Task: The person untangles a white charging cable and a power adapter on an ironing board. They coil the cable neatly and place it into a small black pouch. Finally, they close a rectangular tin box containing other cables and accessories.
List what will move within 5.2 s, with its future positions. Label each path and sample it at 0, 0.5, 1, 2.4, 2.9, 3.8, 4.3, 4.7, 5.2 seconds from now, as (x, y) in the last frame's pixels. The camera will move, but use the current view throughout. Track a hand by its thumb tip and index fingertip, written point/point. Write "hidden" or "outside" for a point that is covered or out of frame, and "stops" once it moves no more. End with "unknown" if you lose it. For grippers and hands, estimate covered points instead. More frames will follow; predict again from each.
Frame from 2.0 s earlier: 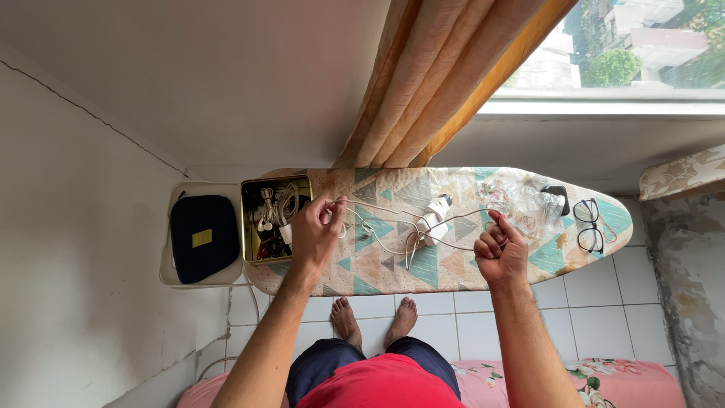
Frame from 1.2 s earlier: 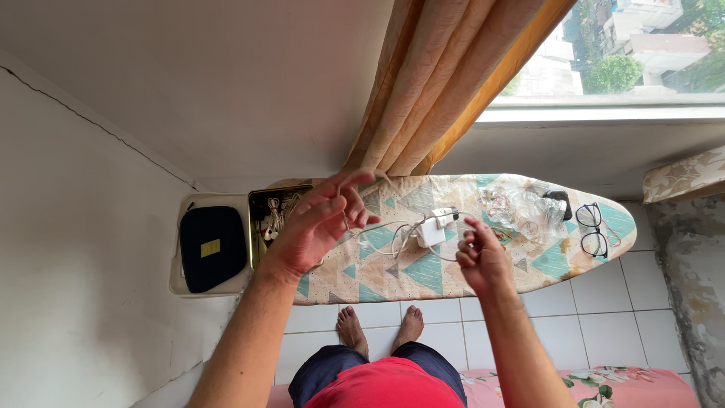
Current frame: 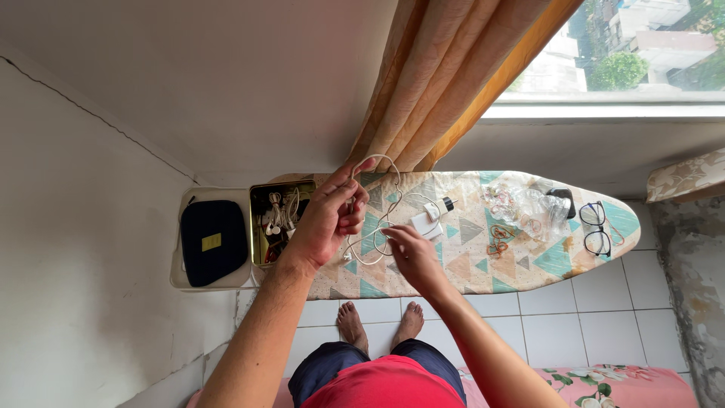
left hand: (354, 182)/(371, 160) (329, 187)/(343, 173) (329, 199)/(339, 187) (422, 249)/(429, 270) (398, 225)/(424, 224) (394, 227)/(404, 227) (350, 196)/(370, 192) (380, 222)/(384, 208) (405, 256)/(407, 276)
right hand: (389, 243)/(381, 229) (402, 252)/(397, 249) (471, 236)/(467, 224) (448, 242)/(439, 238) (408, 261)/(404, 266) (392, 277)/(395, 271) (396, 284)/(391, 271) (388, 296)/(380, 285) (419, 246)/(414, 238)

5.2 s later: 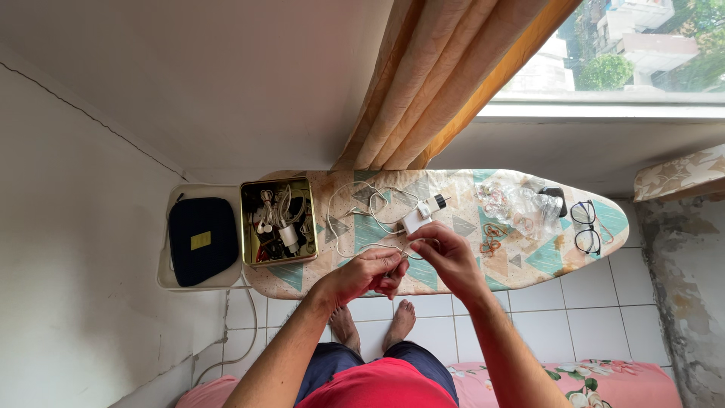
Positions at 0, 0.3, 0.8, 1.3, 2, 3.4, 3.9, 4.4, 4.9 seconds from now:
white charging cable with power adapter: (390, 222) (390, 217) (392, 226) (398, 218) (398, 228) (403, 232) (415, 237) (424, 240) (422, 242)
left hand: (398, 254)/(401, 275) (388, 221)/(401, 235) (384, 237)/(385, 251) (396, 229)/(407, 247) (377, 216)/(376, 226) (372, 226)/(373, 249) (376, 212)/(385, 223) (407, 234)/(403, 244) (412, 239)/(404, 260)
right hand: (413, 244)/(407, 236) (394, 247)/(385, 234) (393, 272)/(394, 269) (410, 232)/(398, 223) (380, 271)/(371, 259) (401, 241)/(397, 228) (375, 278)/(379, 278) (411, 273)/(411, 265) (443, 252)/(423, 227)

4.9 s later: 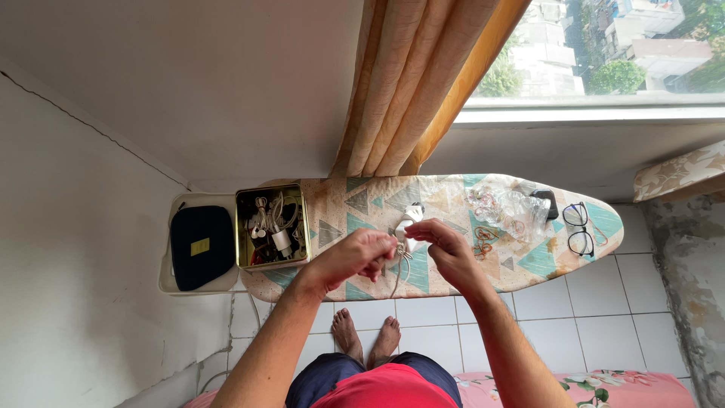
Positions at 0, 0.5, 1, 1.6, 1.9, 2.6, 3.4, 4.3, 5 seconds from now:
white charging cable with power adapter: (406, 244) (383, 234) (384, 221) (382, 216) (375, 206) (386, 223) (380, 216) (399, 229) (401, 238)
left hand: (394, 240)/(386, 261) (365, 217)/(359, 238) (305, 200)/(308, 219) (311, 198)/(315, 213) (310, 204)/(314, 220) (328, 207)/(331, 215) (298, 202)/(307, 216) (348, 231)/(341, 242) (390, 220)/(384, 228)
right hand: (428, 254)/(407, 230) (395, 237)/(382, 208) (435, 252)/(435, 212) (429, 239)/(423, 215) (438, 229)/(432, 206) (430, 241)/(396, 222) (460, 213)/(432, 209) (422, 234)/(426, 207) (407, 251)/(400, 220)

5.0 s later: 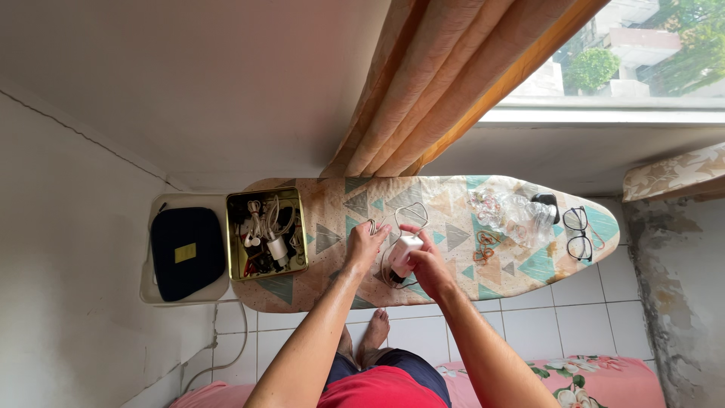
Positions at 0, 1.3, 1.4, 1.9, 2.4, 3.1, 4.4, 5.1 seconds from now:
white charging cable with power adapter: (402, 245) (388, 249) (388, 252) (393, 244) (388, 240) (397, 246) (385, 250) (379, 240)
left hand: (391, 227)/(384, 233) (387, 225)/(383, 239) (384, 224)/(381, 238) (371, 215)/(377, 227) (363, 223)/(370, 232) (381, 253)/(373, 276) (389, 255)/(390, 278) (373, 220)/(387, 228)
right hand: (409, 259)/(402, 227) (396, 232)/(406, 215) (404, 223)/(400, 225) (443, 220)/(432, 230) (423, 244)/(430, 212) (455, 210)/(436, 204) (407, 256)/(402, 252) (383, 279)/(383, 271)

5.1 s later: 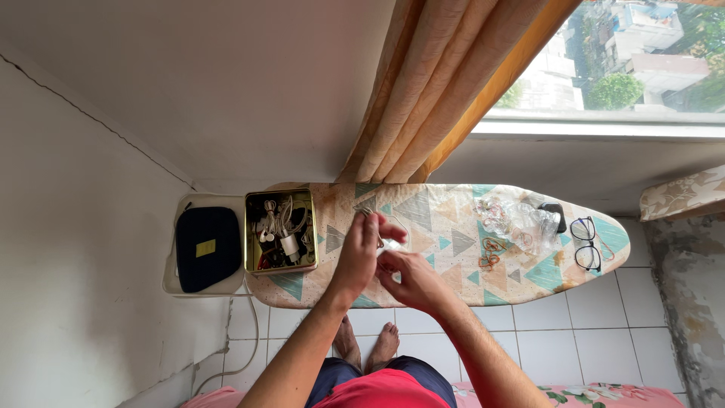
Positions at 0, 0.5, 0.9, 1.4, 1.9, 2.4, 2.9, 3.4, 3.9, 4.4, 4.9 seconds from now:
white charging cable with power adapter: (378, 236) (384, 244) (383, 248) (393, 248) (388, 229) (372, 229) (383, 257) (391, 246) (383, 227) (378, 224) (386, 225)
left hand: (372, 215)/(386, 224) (393, 248)/(384, 257) (404, 258)/(397, 283) (399, 245)/(394, 267) (372, 206)/(391, 221) (384, 220)/(377, 231) (381, 235)/(385, 263) (388, 222)/(390, 252) (376, 206)/(393, 216) (379, 214)/(391, 215) (407, 237)/(404, 236)
right hand: (381, 274)/(381, 267) (406, 269)/(407, 260) (415, 255)/(408, 250) (438, 232)/(432, 232) (408, 247)/(398, 228) (390, 272)/(379, 258) (391, 248)/(393, 240) (404, 238)/(397, 234) (394, 249)/(389, 249) (387, 252)/(389, 233) (405, 246)/(395, 223)

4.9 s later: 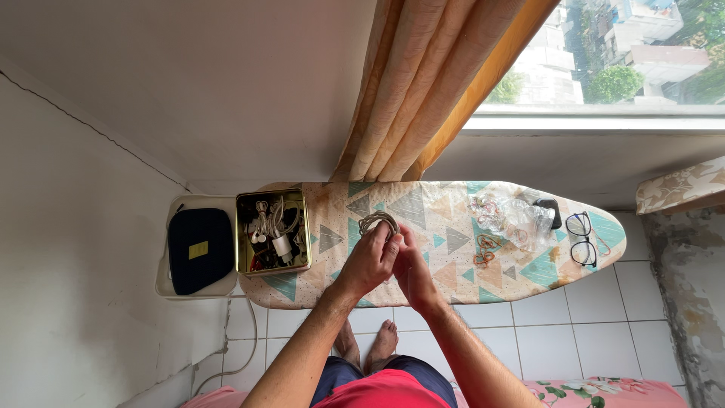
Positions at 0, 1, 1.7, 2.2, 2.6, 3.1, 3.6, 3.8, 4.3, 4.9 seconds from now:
white charging cable with power adapter: (378, 224) (381, 229) (380, 227) (380, 223) (382, 222) (396, 231) (393, 228) (390, 227) (377, 230) (370, 230)
left hand: (399, 237)/(397, 235) (393, 242)/(394, 239) (393, 241)/(394, 235) (395, 232)/(398, 234) (396, 243)/(397, 229) (389, 236)/(393, 214) (391, 232)/(398, 234) (379, 226)/(393, 234) (367, 225)/(374, 224) (389, 228)/(375, 227)
right hand: (398, 246)/(388, 222) (406, 226)/(395, 224) (404, 220)/(394, 223) (404, 216)/(392, 217) (406, 214)/(391, 217) (411, 214)/(398, 217) (417, 219)/(404, 219) (410, 225)/(399, 221) (386, 240)/(382, 239) (380, 241)/(377, 241)

